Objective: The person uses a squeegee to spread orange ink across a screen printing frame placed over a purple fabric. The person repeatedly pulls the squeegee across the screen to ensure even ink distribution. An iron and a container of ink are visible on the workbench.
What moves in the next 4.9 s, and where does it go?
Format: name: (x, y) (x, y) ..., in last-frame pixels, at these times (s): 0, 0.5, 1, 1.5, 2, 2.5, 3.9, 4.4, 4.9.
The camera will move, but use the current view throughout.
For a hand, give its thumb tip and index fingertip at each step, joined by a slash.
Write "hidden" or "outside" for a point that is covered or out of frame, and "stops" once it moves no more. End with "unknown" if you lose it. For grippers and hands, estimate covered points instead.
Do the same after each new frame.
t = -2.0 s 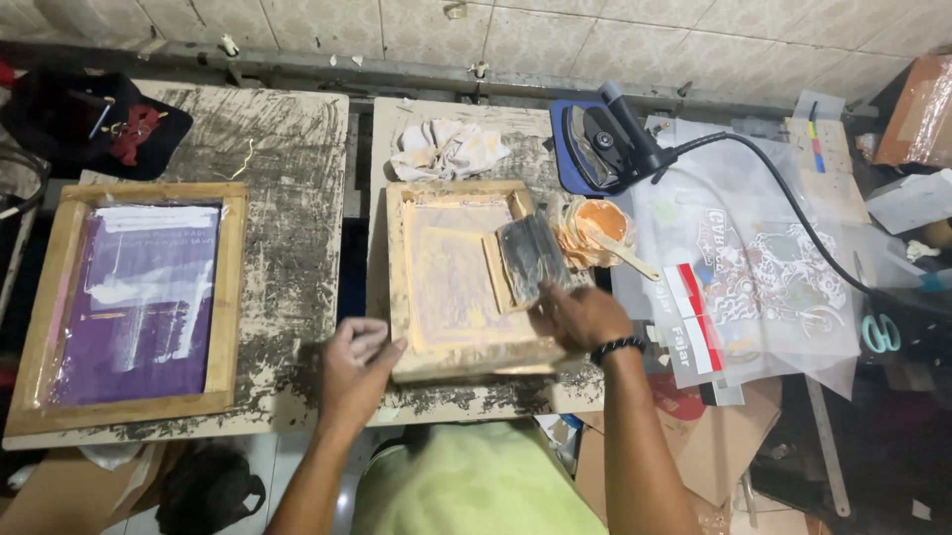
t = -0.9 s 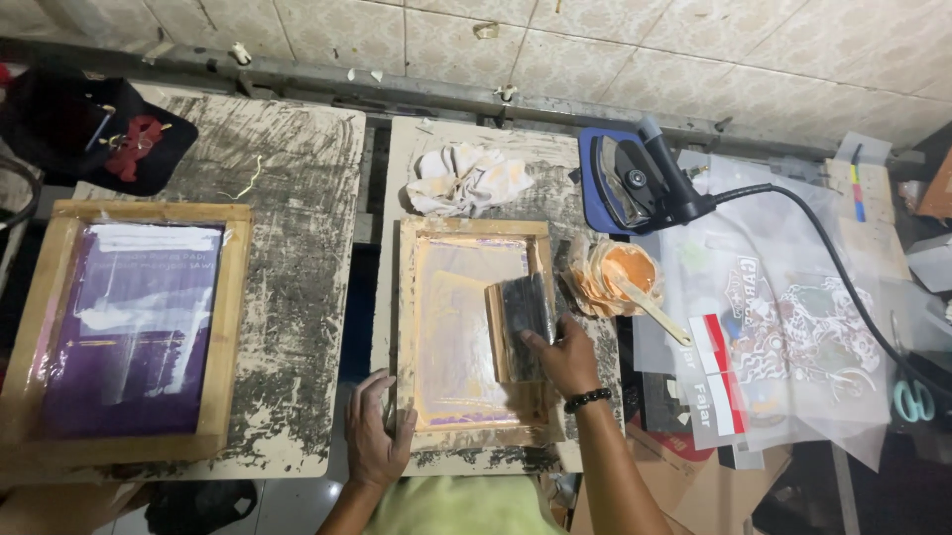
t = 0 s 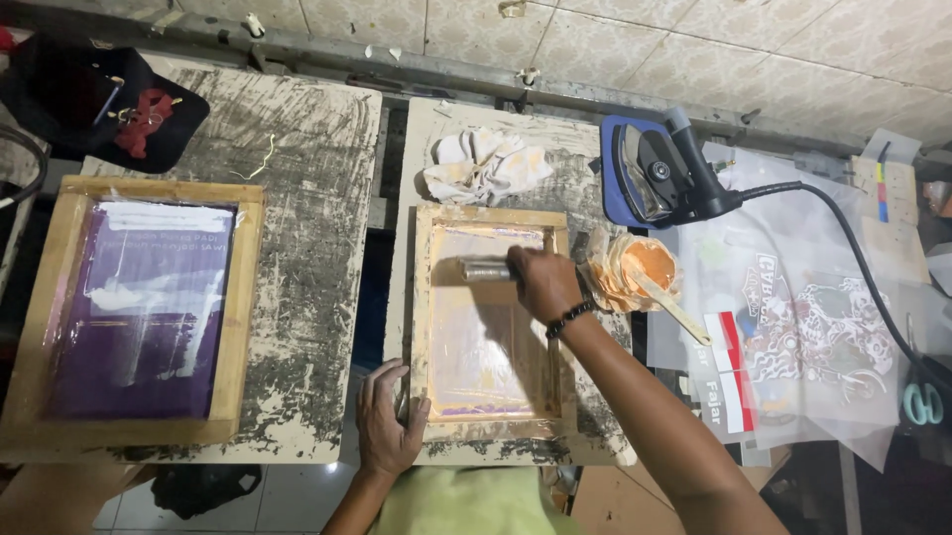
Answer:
squeegee with metal handle: (500, 269) (487, 310) (495, 302) (503, 240) (501, 276) (523, 348) (505, 254) (514, 354) (512, 320)
right hand: (518, 262)/(511, 269) (490, 309)/(497, 303) (495, 333)/(490, 292) (507, 239)/(505, 239) (490, 272)/(490, 259) (502, 344)/(507, 342) (495, 245)/(497, 252) (499, 339)/(496, 333) (487, 334)/(492, 294)

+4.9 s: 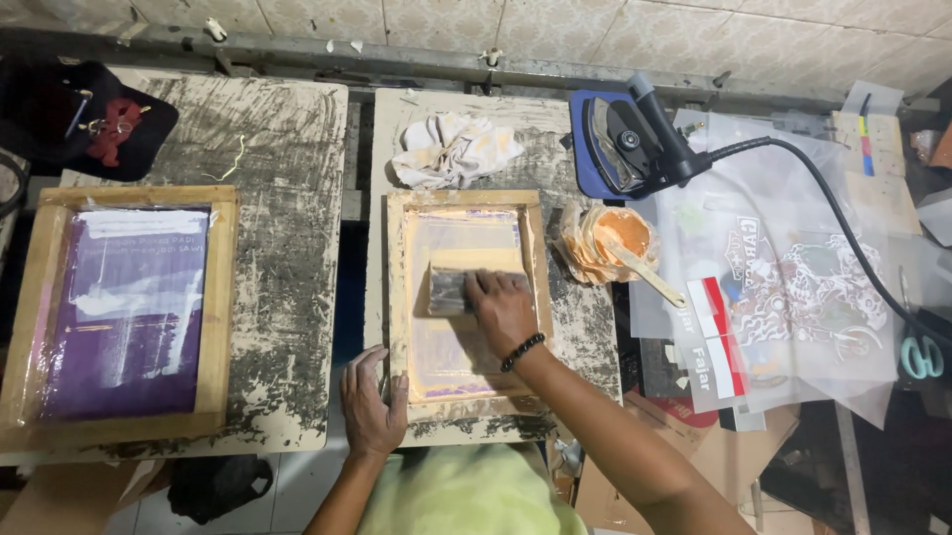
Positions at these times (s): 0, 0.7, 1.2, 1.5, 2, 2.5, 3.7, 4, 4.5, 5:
squeegee with metal handle: (472, 290) (472, 258) (472, 277) (474, 311) (461, 223) (472, 349) (474, 262) (480, 343) (474, 309) (459, 231)
right hand: (468, 315)/(469, 275) (477, 254)/(479, 254) (483, 271)/(466, 262) (475, 329)/(469, 298) (469, 222)/(466, 222) (478, 344)/(477, 342) (475, 262)/(474, 248) (484, 339)/(485, 336) (479, 325)/(469, 294) (455, 233)/(460, 225)

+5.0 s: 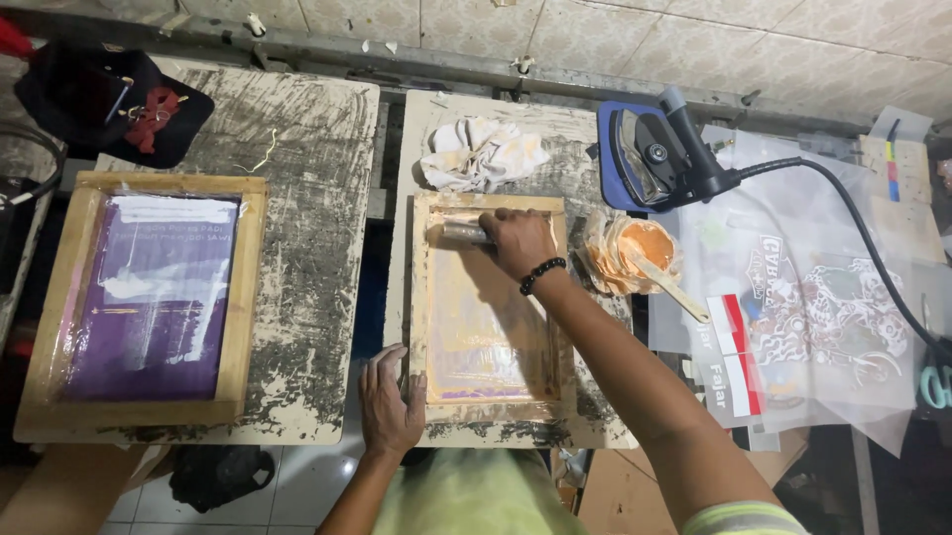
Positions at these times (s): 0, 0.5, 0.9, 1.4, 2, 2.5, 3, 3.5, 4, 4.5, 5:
squeegee with metal handle: (482, 235) (493, 319) (492, 329) (494, 238) (499, 296) (501, 314) (497, 254) (496, 294) (499, 313) (497, 268) (496, 281)
right hand: (477, 236)/(483, 229) (492, 318)/(490, 304) (490, 343)/(487, 317) (496, 244)/(497, 225) (497, 294)/(503, 293) (508, 309)/(510, 316) (494, 258)/(503, 248) (502, 295)/(495, 284) (503, 310)/(503, 310) (491, 274)/(498, 257) (499, 283)/(493, 269)

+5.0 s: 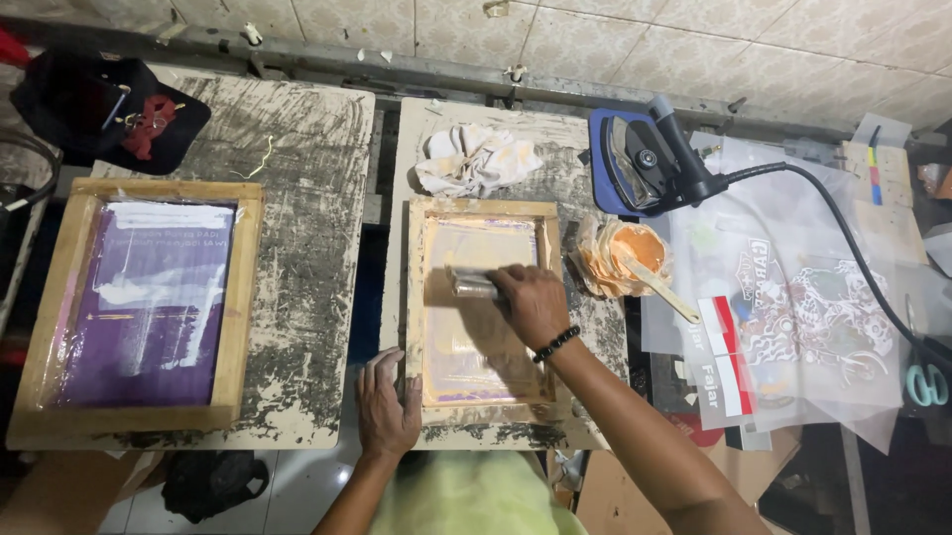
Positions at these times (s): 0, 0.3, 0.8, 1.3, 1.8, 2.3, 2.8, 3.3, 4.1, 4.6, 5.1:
squeegee with metal handle: (491, 284) (492, 333) (491, 236) (497, 343) (494, 335) (485, 235) (478, 347) (486, 296) (491, 277) (491, 278) (493, 261)
right hand: (493, 286)/(488, 272) (490, 349)/(486, 323) (491, 237)/(500, 234) (495, 346)/(496, 337) (502, 334)/(488, 324) (478, 242)/(487, 233) (477, 357)/(467, 330) (482, 315)/(478, 283) (489, 282)/(492, 267) (490, 281)/(485, 264) (497, 259)/(500, 259)

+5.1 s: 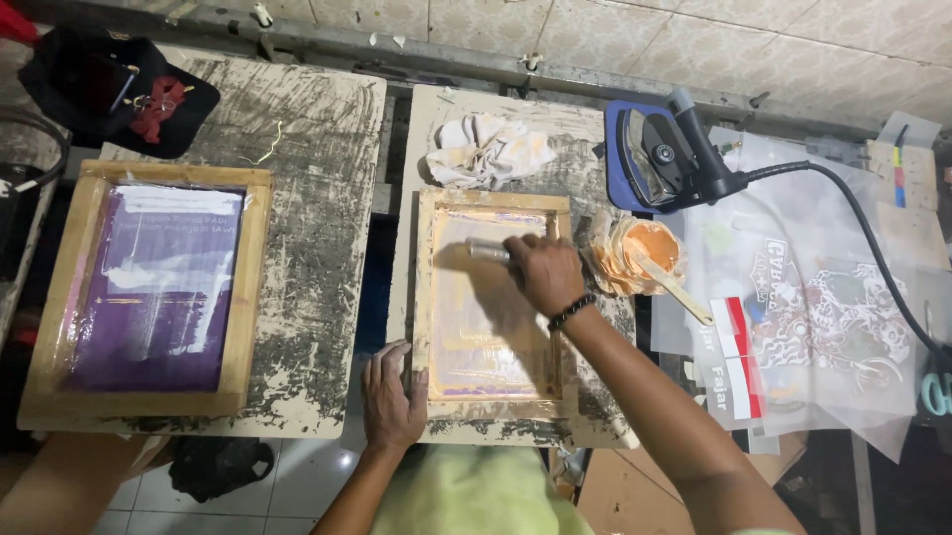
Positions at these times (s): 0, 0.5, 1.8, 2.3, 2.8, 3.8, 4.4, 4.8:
squeegee with metal handle: (503, 254) (483, 293) (501, 247) (501, 326) (501, 318) (502, 265) (502, 231) (502, 330)
right hand: (508, 252)/(510, 252) (481, 298)/(484, 288) (499, 254)/(504, 242) (502, 322)/(498, 317) (505, 313)/(495, 305) (500, 272)/(497, 249) (500, 233)/(507, 225) (503, 329)/(505, 319)

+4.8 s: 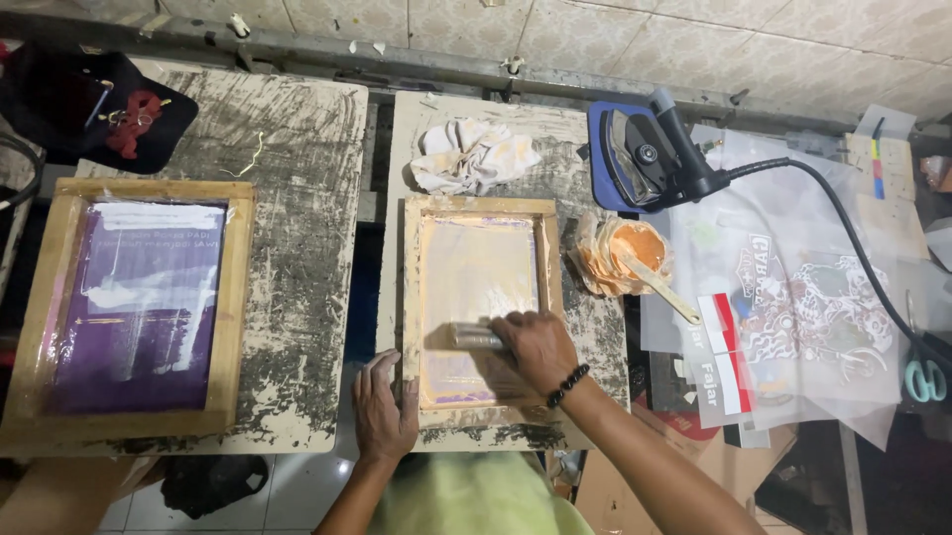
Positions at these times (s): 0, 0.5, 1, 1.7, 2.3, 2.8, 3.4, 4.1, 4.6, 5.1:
squeegee with metal handle: (492, 337) (489, 288) (486, 228) (496, 269) (493, 226) (490, 322) (493, 355) (486, 296) (502, 236) (530, 278)
right hand: (493, 336)/(495, 326) (480, 308)/(479, 278) (482, 233)/(491, 230) (493, 277)/(488, 254) (489, 229)/(502, 229) (493, 325)/(498, 317) (494, 368)/(492, 337) (501, 300)/(485, 277) (507, 247)/(518, 237) (531, 292)/(540, 280)

